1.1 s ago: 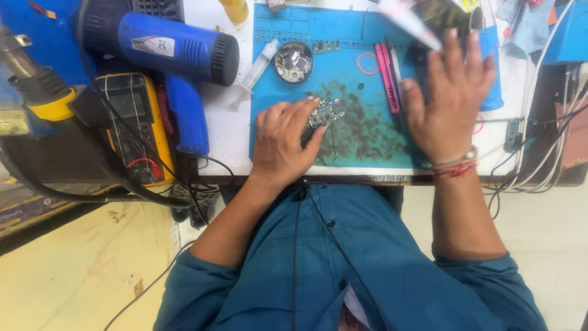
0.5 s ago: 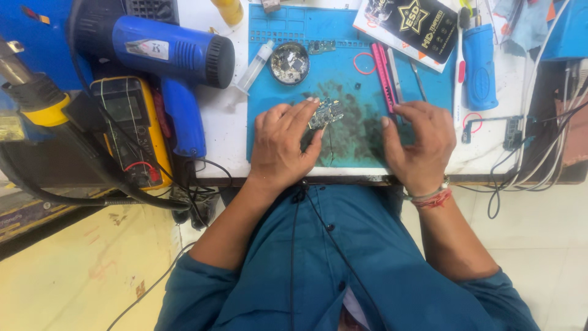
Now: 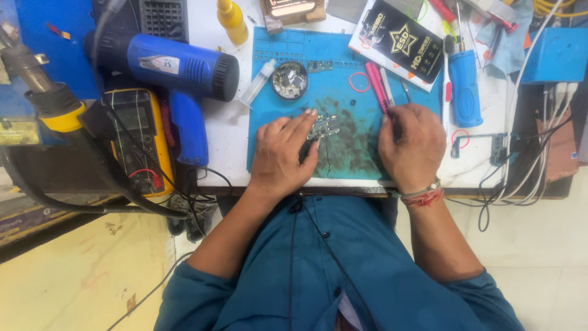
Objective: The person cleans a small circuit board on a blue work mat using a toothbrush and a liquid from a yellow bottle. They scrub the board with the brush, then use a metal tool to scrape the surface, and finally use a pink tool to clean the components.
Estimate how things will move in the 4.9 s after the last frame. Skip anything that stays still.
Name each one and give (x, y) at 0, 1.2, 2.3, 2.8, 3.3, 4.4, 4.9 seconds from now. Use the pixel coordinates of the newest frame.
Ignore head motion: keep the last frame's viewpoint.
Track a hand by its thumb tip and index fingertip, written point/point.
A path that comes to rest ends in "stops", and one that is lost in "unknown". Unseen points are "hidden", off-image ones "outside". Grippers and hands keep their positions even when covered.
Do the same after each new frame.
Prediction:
pink utility knife: (378, 88) (378, 88) (384, 86) (387, 152) (374, 164) (373, 152) (368, 148)
right hand: (387, 118)/(390, 111) (337, 149)/(339, 137) (393, 112)/(398, 115) (356, 142)/(357, 135) (359, 141)/(359, 128) (338, 140)/(343, 132) (335, 137)/(339, 132)

